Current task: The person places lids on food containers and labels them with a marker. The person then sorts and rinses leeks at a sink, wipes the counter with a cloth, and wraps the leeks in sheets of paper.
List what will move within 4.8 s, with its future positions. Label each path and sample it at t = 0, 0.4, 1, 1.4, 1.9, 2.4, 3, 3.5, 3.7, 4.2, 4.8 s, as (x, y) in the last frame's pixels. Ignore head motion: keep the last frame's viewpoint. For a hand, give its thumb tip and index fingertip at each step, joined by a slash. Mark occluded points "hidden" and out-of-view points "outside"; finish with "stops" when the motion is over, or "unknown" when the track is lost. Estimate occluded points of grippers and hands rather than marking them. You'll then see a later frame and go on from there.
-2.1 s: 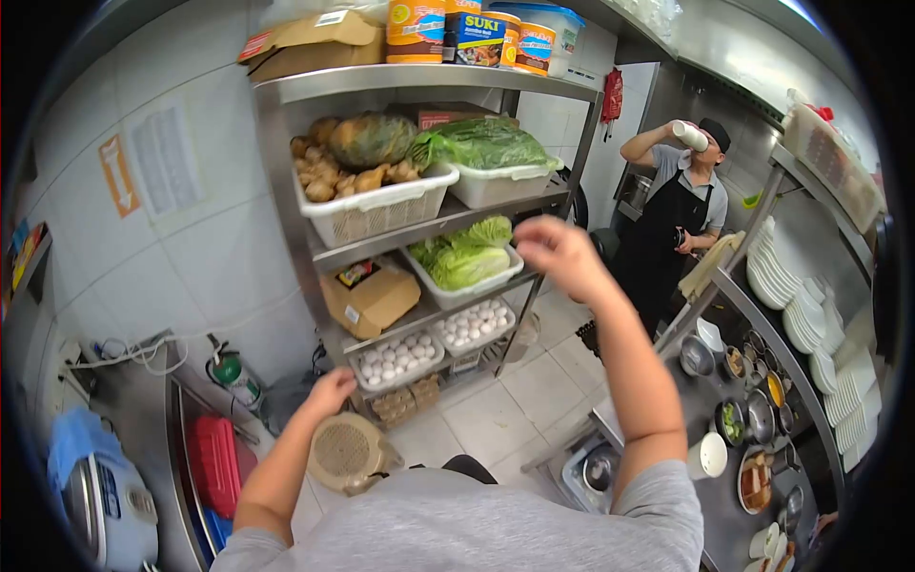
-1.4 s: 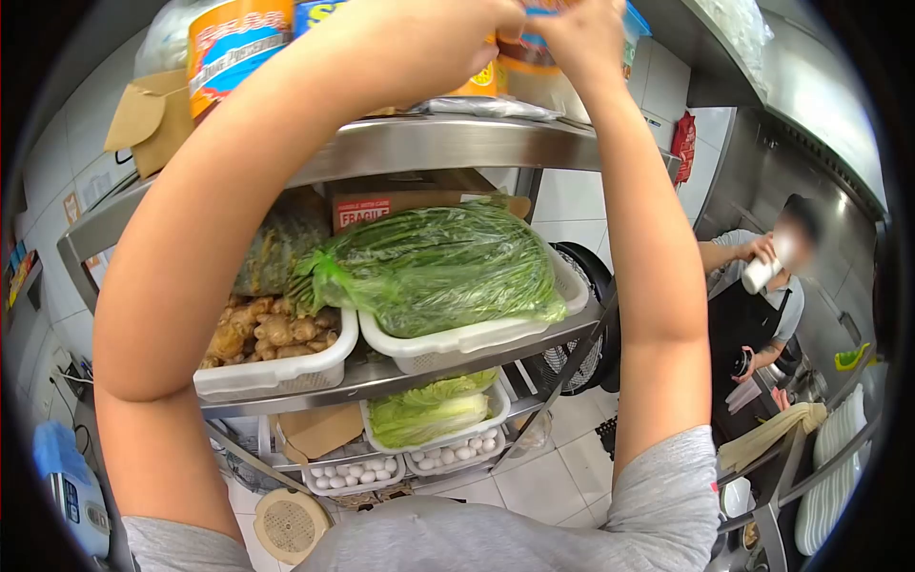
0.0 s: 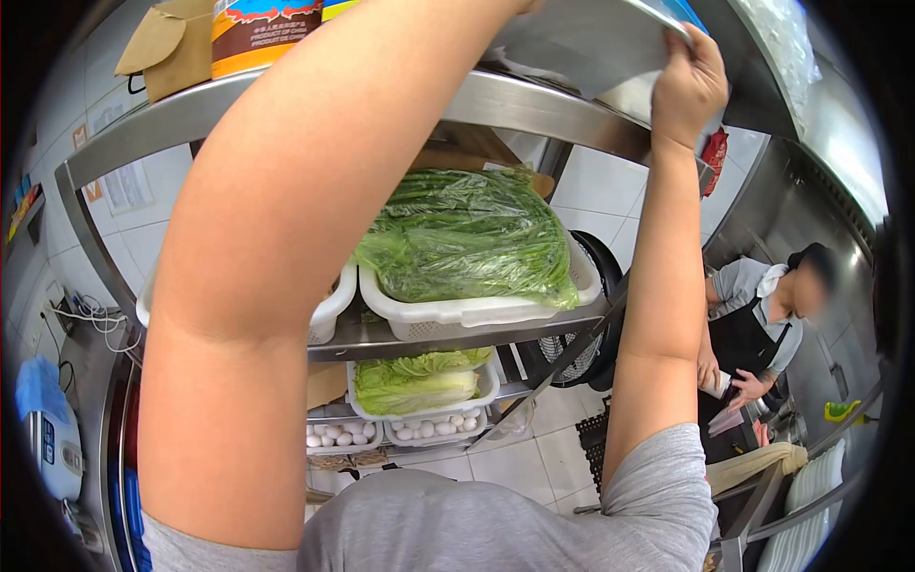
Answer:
clear plastic bag: hidden (661, 60) (698, 190) (675, 223) (741, 275) (663, 254) (296, 518) (296, 518) (296, 518) hidden hidden
April calendar paper sheet: hidden hidden (701, 182) (648, 187) (662, 203) (637, 217) (618, 366) (201, 499) (141, 545) hidden hidden
folded white paper sheet: hidden hidden hidden hidden hidden hidden hidden (159, 490) (121, 556) hidden hidden
orange roll of plastic wrap: hidden hidden hidden (638, 53) (621, 30) (628, 45) (652, 114) hidden hidden hidden hidden

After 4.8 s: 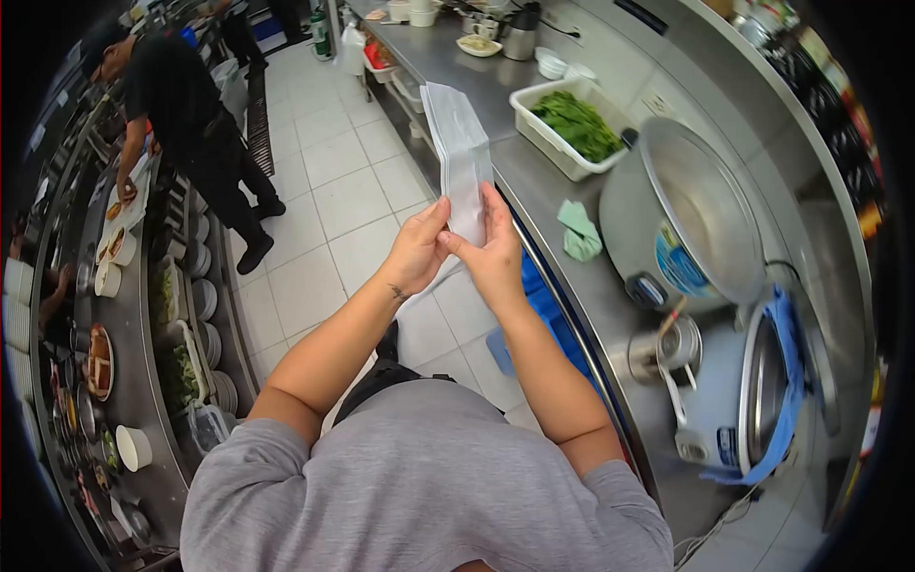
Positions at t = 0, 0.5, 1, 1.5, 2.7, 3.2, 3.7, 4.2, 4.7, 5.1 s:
April calendar paper sheet: (457, 179) (400, 92) (454, 63) (469, 56) (552, 69) (544, 31) (622, 45) (607, 34) (467, 2) outside
folded white paper sheet: hidden (389, 73) (440, 53) (463, 49) (467, 99) (514, 92) (499, 111) (521, 121) stops
left hand: (441, 191)/(471, 194) (372, 70)/(385, 79) (427, 45)/(432, 53) (451, 36)/(455, 45) (409, 34)/(408, 36) (509, 55)/(504, 46) (494, 84)/(489, 76) (544, 46)/(553, 65) (451, 15)/(459, 18) (398, 8)/(403, 11)
right hand: (443, 232)/(486, 184) (426, 81)/(426, 77) (436, 52)/(451, 49) (453, 44)/(463, 47) (609, 44)/(612, 47) outside outside outside outside outside

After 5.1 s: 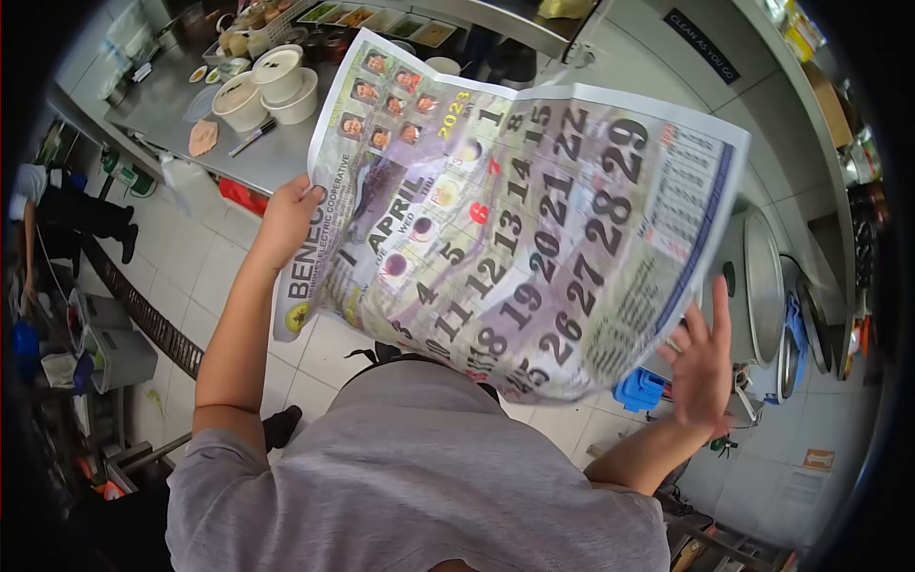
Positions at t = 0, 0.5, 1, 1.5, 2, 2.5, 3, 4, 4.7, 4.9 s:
April calendar paper sheet: (500, 236) (504, 253) (491, 259) (485, 248) (462, 232) (439, 216) (491, 207) (436, 192) hidden hidden
folded white paper sheet: (567, 230) (567, 230) (567, 230) (567, 230) (567, 230) (573, 254) (582, 263) (582, 263) hidden hidden
square white dish of fried rice: (467, 127) (467, 127) (467, 127) (467, 127) (398, 120) (371, 114) (371, 114) (371, 114) hidden hidden
left hand: (324, 188)/(336, 181) (486, 278)/(494, 243) (494, 282)/(493, 262) (402, 153)/(398, 148) (363, 129)/(365, 130) (460, 241)/(473, 208) (511, 201)/(519, 176) (203, 287)/(205, 275) unknown
right hand: (729, 416)/(712, 276) (603, 298)/(610, 286) (508, 248)/(532, 217) (512, 274)/(529, 248) unknown

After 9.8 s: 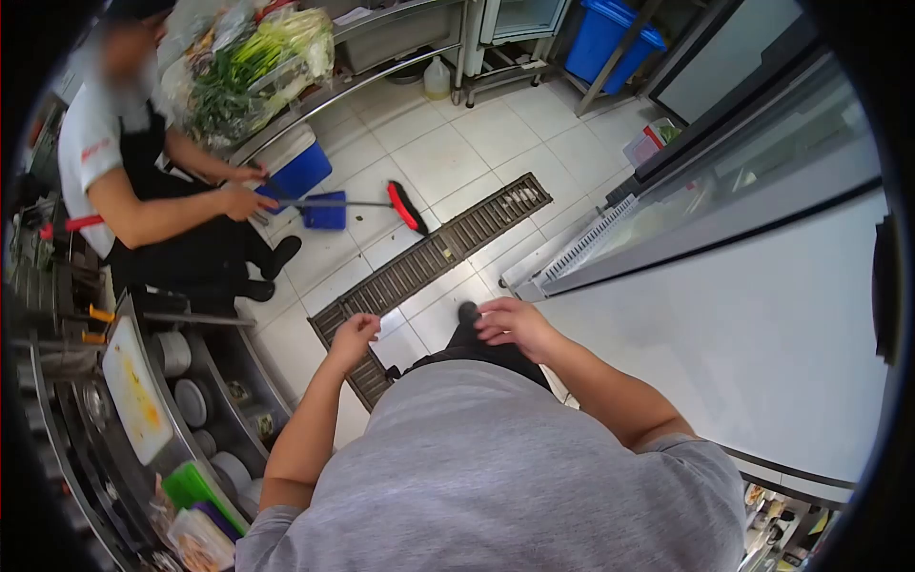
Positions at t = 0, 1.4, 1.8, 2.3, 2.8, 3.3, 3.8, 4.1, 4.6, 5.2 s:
bunch of leeks: (240, 79) outside outside outside outside outside outside outside outside (529, 430)
left hand: (377, 319)/(378, 319) (246, 26)/(241, 28) (247, 41)/(240, 47) (248, 33)/(242, 48) (240, 45)/(231, 45) (242, 39)/(233, 40) outside unknown
right hand: (489, 314)/(481, 308) (266, 52)/(266, 58) (258, 48)/(264, 55) (251, 44)/(254, 53) (249, 39)/(249, 47) (247, 32)/(250, 38) outside unknown

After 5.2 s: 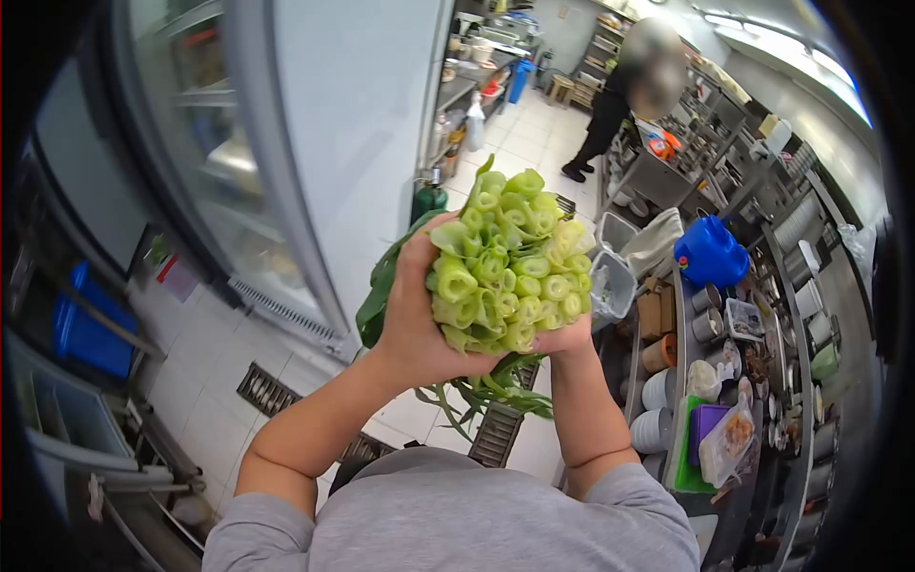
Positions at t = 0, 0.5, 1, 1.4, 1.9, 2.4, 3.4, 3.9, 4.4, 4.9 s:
bunch of leeks: (493, 279) (584, 155) (584, 101) (579, 76) (560, 60) (537, 33) (495, 62) (498, 54) stops
left hand: (501, 339)/(451, 225) (584, 132)/(581, 91) (583, 83)/(577, 59) (575, 62)/(573, 46) (560, 46)/(555, 34) (541, 23)/(536, 14) (504, 37)/(495, 33) (518, 46)/(516, 43) (534, 81)/(532, 83) (516, 80)/(515, 83)
right hand: (525, 344)/(525, 219) (594, 132)/(606, 115) (587, 82)/(594, 72) (579, 59)/(586, 55) (564, 45)/(565, 41) (547, 21)/(544, 19) (506, 36)/(502, 40) (515, 39)/(513, 37) (518, 35)/(514, 31) (513, 56)/(509, 58)

